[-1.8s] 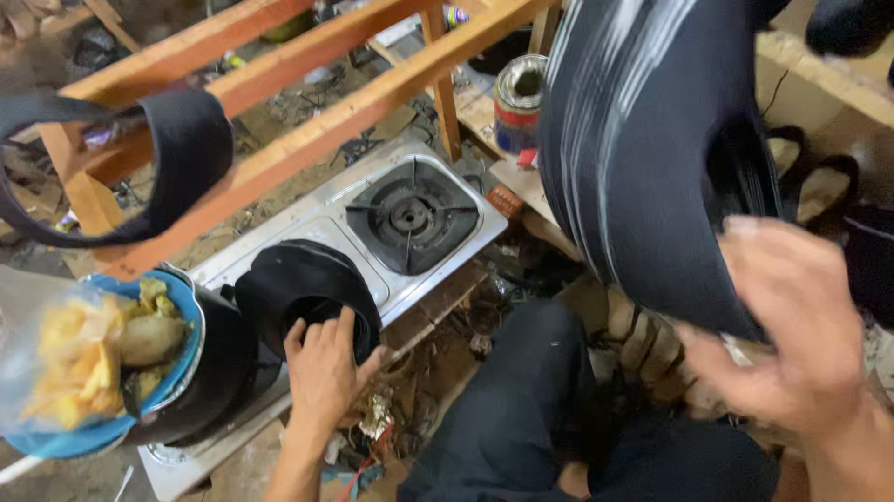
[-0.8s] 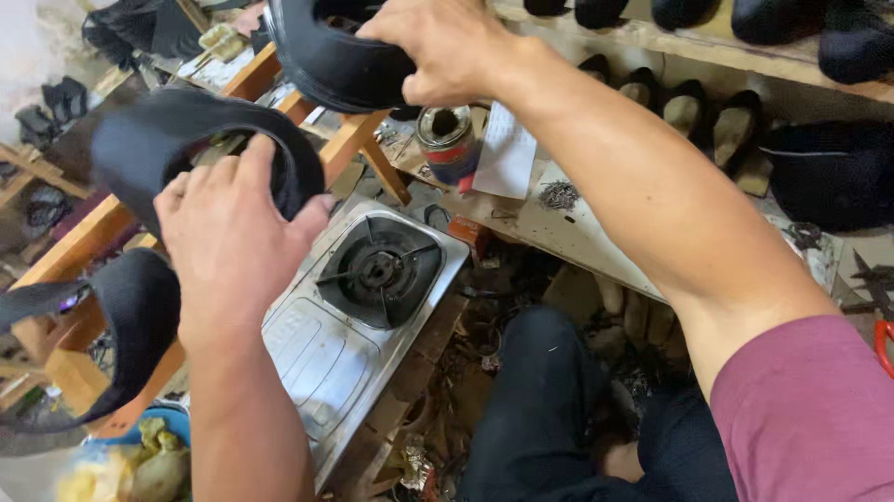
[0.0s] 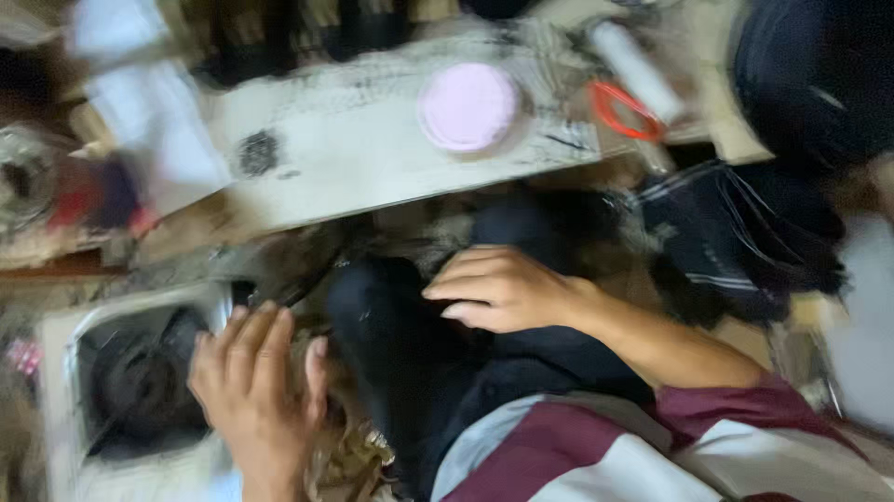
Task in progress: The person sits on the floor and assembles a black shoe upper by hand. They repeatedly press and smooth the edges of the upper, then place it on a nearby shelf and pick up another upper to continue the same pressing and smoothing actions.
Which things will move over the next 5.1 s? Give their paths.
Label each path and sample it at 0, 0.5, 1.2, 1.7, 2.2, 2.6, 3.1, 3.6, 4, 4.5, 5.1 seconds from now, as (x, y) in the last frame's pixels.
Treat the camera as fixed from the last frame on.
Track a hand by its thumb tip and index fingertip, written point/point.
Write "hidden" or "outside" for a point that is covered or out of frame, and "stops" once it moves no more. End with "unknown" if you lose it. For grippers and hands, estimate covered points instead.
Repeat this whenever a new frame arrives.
small nested stack of black shoe uppers: hidden hidden hidden (660, 254) (454, 295) (271, 243) (180, 107) (186, 118) stops
round pink lid: (468, 107) (468, 107) (468, 107) (468, 107) (468, 107) (468, 107) (468, 107) (472, 70) (461, 69) (521, 9) outside
plastic tub of yellow glue: (482, 123) (482, 123) (482, 123) (482, 123) (482, 123) (482, 123) (482, 123) (482, 123) (458, 87) (469, 74) (454, 69)
left hand: (317, 346)/(285, 320) (403, 316)/(386, 299) (408, 297)/(396, 277) (481, 289)/(453, 247) (498, 433)/(482, 329) (378, 338)/(356, 271) (260, 207)/(219, 147) (458, 172)/(397, 105) (492, 124)/(415, 39) (495, 119)/(410, 44) (433, 169)/(361, 124)
right hand: (459, 312)/(440, 292) (588, 320)/(588, 313) (546, 239)/(559, 218) (671, 284)/(678, 262) (565, 346)/(512, 324) (516, 292)/(498, 261) (530, 274)/(519, 254) (481, 115)/(476, 54) (455, 111)/(443, 34) outside outside

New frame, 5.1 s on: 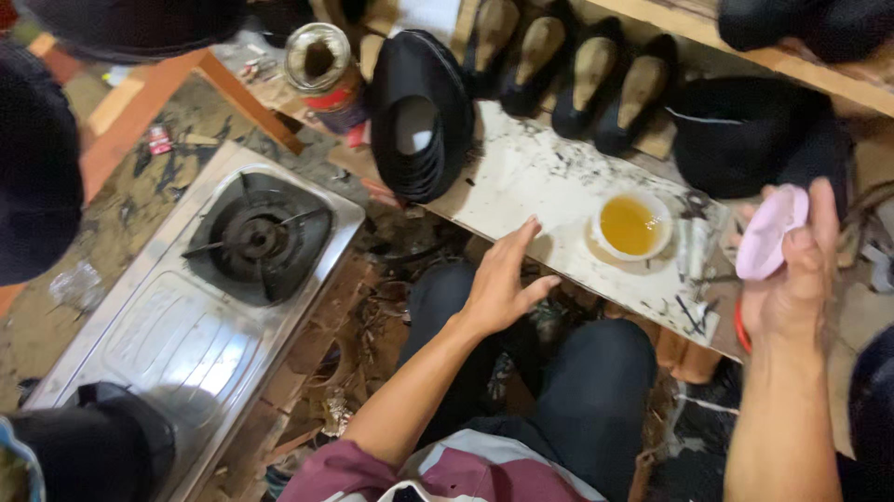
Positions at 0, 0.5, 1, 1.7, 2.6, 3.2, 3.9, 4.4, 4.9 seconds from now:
single black shoe upper: hidden hidden (405, 125) (472, 378) (438, 355) (441, 347) (437, 321) (453, 292) (463, 307)
round pink lid: (771, 231) (713, 228) (702, 262) stops
left hand: (552, 282)/(528, 214) (445, 232)/(415, 185) (420, 213)/(419, 217) (487, 331)/(491, 324) (511, 342)/(486, 339) (489, 349)/(493, 319) (488, 330)/(497, 293) (500, 319)/(516, 285) (510, 328)/(530, 295)
right hand: (791, 237)/(806, 183) (686, 240)/(756, 215) (702, 309)/(736, 292) (525, 322)/(527, 307) (554, 336)/(560, 324) (597, 288)/(620, 265) (613, 283)/(633, 248) (587, 341)/(571, 311) (576, 344)/(537, 316)

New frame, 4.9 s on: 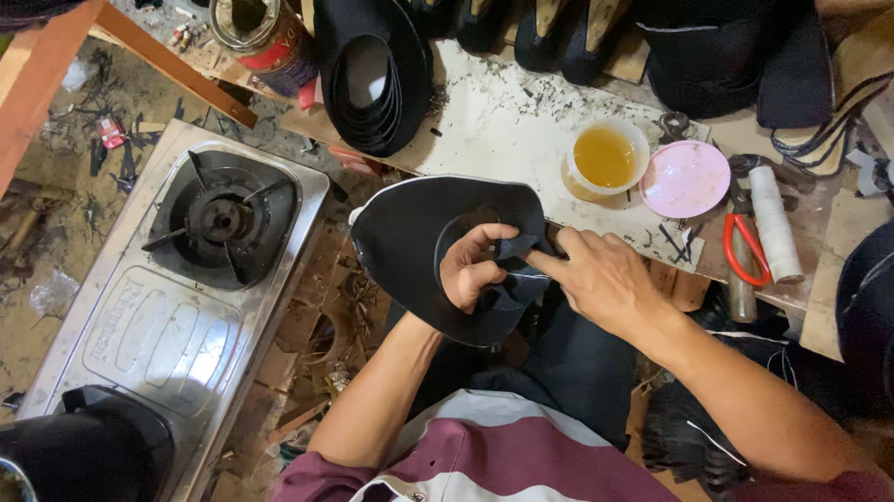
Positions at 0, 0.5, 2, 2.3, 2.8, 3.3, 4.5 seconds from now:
single black shoe upper: (447, 258) (442, 262) (449, 292) (451, 286) (514, 260) (499, 304) (442, 283)
left hand: (497, 273)/(515, 237) (493, 275)/(510, 236) (512, 256)/(521, 217) (509, 247)/(516, 205) (504, 244)/(493, 207) (514, 270)/(494, 246) (484, 261)/(492, 254)
right hand: (566, 280)/(523, 256) (570, 294)/(528, 271) (561, 286)/(529, 269) (568, 284)/(536, 265) (561, 277)/(568, 239) (531, 281)/(556, 240) (591, 227)/(600, 226)

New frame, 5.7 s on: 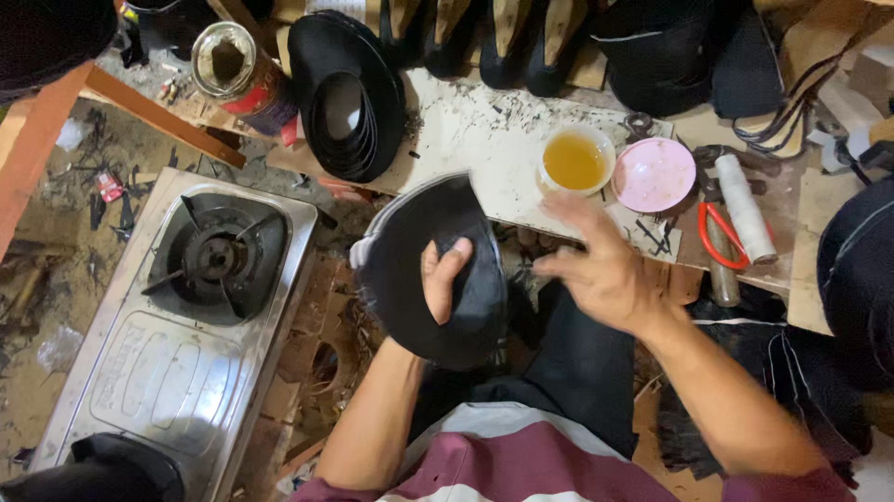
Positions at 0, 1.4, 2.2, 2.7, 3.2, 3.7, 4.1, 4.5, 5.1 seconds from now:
single black shoe upper: (433, 272) (452, 310) (423, 304) (454, 308) (463, 304) (453, 295) (463, 298) (443, 293) (424, 303)
left hand: (470, 253)/(479, 241) (483, 244)/(495, 227) (419, 212)/(431, 203) (467, 218)/(472, 211) (464, 217)/(471, 211) (476, 249)/(496, 258) (478, 255)/(499, 255) (469, 244)/(495, 239) (475, 271)/(488, 282)
right hand: (569, 265)/(538, 260) (547, 279)/(513, 266) (558, 209)/(577, 164) (531, 285)/(516, 251) (542, 284)/(524, 275) (529, 285)/(516, 257) (540, 276)/(508, 258) (544, 283)/(517, 275) (540, 247)/(538, 212)

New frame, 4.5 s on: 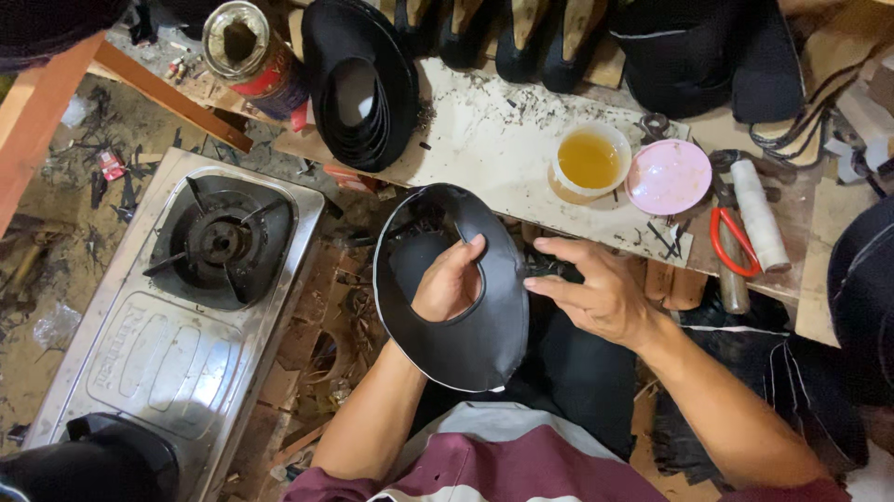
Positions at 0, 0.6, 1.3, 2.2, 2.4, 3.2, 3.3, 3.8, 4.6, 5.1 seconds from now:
single black shoe upper: (451, 289) (431, 298) (430, 280) (428, 291) (432, 289) (431, 294) (421, 290) (418, 289) (437, 302) (458, 293)
left hand: (480, 240)/(506, 236) (484, 268)/(497, 280) (473, 254)/(489, 272) (479, 258)/(498, 263) (489, 276)/(505, 269) (484, 287)/(502, 275) (476, 281)/(495, 270) (471, 265)/(486, 260) (444, 226)/(444, 213) (469, 245)/(487, 230)
right hand: (554, 283)/(528, 274) (552, 246)/(551, 211) (554, 300)/(535, 275) (541, 293)/(536, 251) (570, 230)/(576, 196) (553, 300)/(523, 286) (557, 303)/(527, 293) (544, 305)/(524, 286) (570, 208)/(592, 162) (555, 266)/(550, 237)

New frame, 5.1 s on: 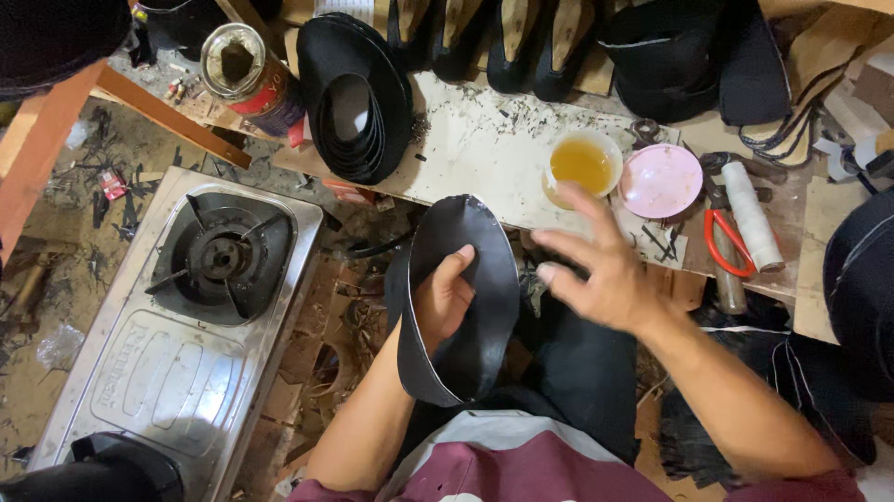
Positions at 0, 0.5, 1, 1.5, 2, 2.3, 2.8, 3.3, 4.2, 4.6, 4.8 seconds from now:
single black shoe upper: (458, 300) (473, 311) (473, 304) (471, 298) (454, 286) (455, 286) (453, 277) (448, 260) (438, 312) (572, 400) (650, 421)
left hand: (468, 253)/(485, 237) (486, 264)/(503, 239) (498, 273)/(513, 289) (488, 266)/(507, 278) (474, 243)/(486, 257) (493, 276)/(493, 288) (489, 266)/(501, 270) (494, 261)/(515, 253) (491, 299)/(492, 308) (556, 378)/(556, 356) (588, 367)/(591, 346)
right hand: (554, 270)/(547, 242) (554, 277)/(527, 265) (545, 279)/(533, 257) (556, 279)/(529, 271) (549, 292)/(530, 277) (551, 255)/(550, 218) (536, 308)/(522, 282) (547, 315)/(520, 305) (497, 429)/(556, 346) (608, 492)/(662, 446) (651, 477)/(686, 456)

